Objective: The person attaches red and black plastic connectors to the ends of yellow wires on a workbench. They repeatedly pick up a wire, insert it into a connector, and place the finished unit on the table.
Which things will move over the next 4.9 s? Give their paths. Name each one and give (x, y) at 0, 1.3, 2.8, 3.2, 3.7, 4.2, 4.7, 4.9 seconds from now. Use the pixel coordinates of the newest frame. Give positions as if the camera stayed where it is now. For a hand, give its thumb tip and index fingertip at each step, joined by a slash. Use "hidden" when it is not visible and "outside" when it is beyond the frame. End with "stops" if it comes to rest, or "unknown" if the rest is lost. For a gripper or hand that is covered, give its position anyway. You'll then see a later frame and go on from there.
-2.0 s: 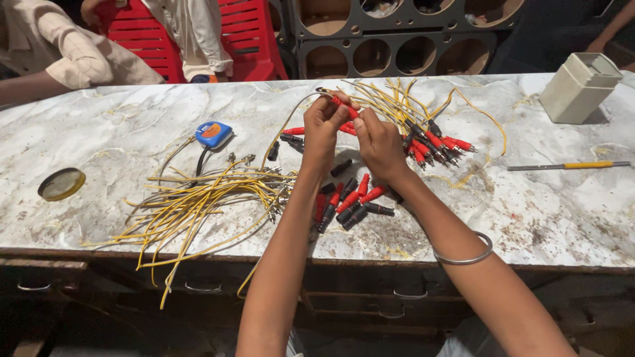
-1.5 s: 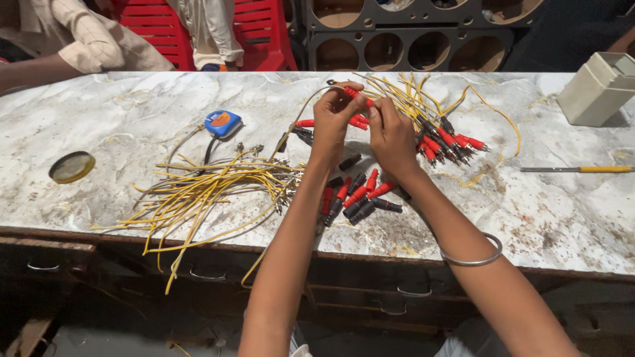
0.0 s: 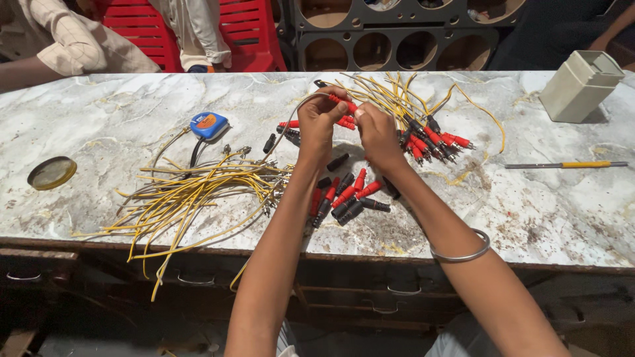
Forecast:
left hand: (346, 104)/(345, 94) (347, 105)/(345, 93) (353, 99)/(352, 90) (351, 97)/(352, 104) (354, 102)/(356, 91) (355, 103)/(355, 98) stops
right hand: (361, 110)/(360, 123) (363, 110)/(357, 119) (360, 119)/(361, 120) (363, 113)/(366, 111) (365, 111)/(366, 105) (366, 111)/(365, 110) (372, 114)/(368, 120) (370, 108)/(365, 121)

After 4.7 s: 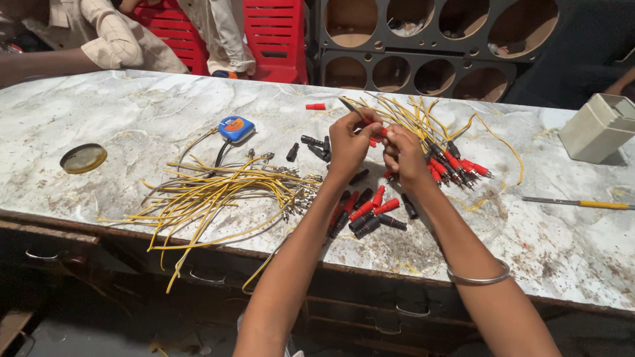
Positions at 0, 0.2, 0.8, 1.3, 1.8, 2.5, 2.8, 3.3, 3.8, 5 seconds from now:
yellow wire with red connector: (367, 120) (365, 118) (198, 139) (218, 205) stops
yellow wire with metal plug: hidden hidden hidden hidden hidden hidden hidden hidden (319, 147) (381, 115)
left hand: (378, 124)/(379, 120) (376, 121)/(378, 116) (256, 125)/(237, 110) (326, 108)/(314, 91) (342, 130)/(333, 125) (326, 137)/(328, 133) (289, 167)/(285, 162) (293, 161)/(293, 156) (345, 117)/(341, 107) (359, 127)/(359, 103)
right hand: (392, 133)/(387, 139) (390, 128)/(384, 140) (375, 135)/(376, 138) (376, 145)/(382, 145) (397, 133)/(400, 135) (368, 154)/(366, 143) (369, 152)/(372, 146) (375, 152)/(375, 146) (375, 143)/(370, 128) (418, 111)/(414, 117)

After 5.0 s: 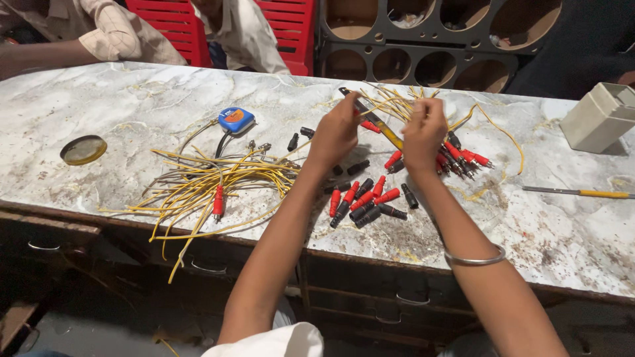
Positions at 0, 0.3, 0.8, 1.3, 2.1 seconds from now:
yellow wire with metal plug: (382, 106) (388, 109) (408, 101) (412, 100) (414, 97)
left hand: (360, 119)/(359, 94) (363, 117)/(365, 107) (351, 112)/(353, 87) (337, 116)/(337, 85) (339, 113)/(333, 83)
right hand: (419, 102)/(415, 108) (414, 108)/(428, 92) (408, 104)/(407, 103) (414, 103)/(414, 105) (427, 103)/(427, 104)

